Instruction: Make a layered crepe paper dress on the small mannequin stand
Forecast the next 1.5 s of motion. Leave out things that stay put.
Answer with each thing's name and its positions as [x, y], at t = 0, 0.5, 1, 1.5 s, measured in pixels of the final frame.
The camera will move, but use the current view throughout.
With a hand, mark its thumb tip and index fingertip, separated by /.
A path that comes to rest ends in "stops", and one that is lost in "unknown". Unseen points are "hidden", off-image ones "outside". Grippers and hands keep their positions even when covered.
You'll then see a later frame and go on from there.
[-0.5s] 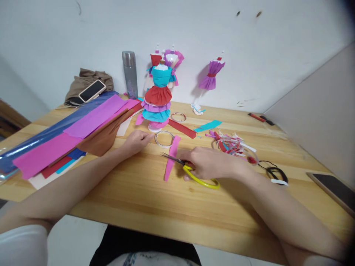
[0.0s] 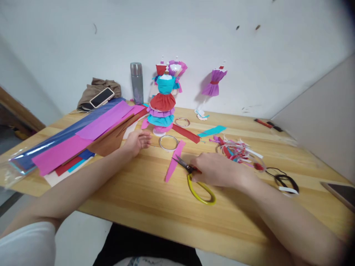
left hand: [147, 132]/[148, 135] [152, 130]/[151, 129] [158, 132]/[158, 130] [159, 132]/[157, 131]
right hand: [195, 175]/[195, 173] [167, 140]/[158, 136] [165, 134]/[158, 125] [167, 134]/[159, 125]

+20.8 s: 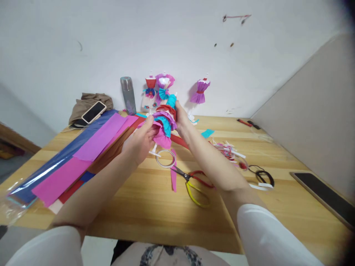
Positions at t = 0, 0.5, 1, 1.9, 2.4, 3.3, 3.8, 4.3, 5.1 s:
small mannequin in layered teal, red and pink dress: [165, 116] [153, 143] [151, 149] [147, 149] [147, 150] stops
left hand: [155, 115]/[162, 123] [151, 159]/[149, 158] [153, 163]/[151, 159] [148, 153]/[151, 152] [157, 162]/[152, 155] [156, 160]/[152, 156] [155, 160]/[151, 157] [155, 159]/[151, 152] [155, 160]/[149, 155]

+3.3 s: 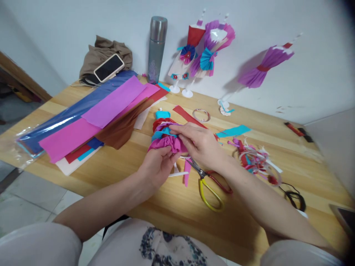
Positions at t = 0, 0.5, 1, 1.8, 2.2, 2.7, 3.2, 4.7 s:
left hand: [173, 146]/[171, 140] [172, 145]/[169, 142] [172, 145]/[170, 135] [173, 146]/[168, 139] [163, 144]/[163, 145] [149, 152]/[159, 155] [153, 149]/[155, 132] [155, 147]/[157, 134]
right hand: [180, 135]/[164, 132] [180, 134]/[164, 129] [167, 129]/[148, 124] [158, 134]/[143, 129] [184, 128]/[186, 133] [180, 162]/[191, 172] [180, 169]/[179, 177] [176, 167]/[178, 174]

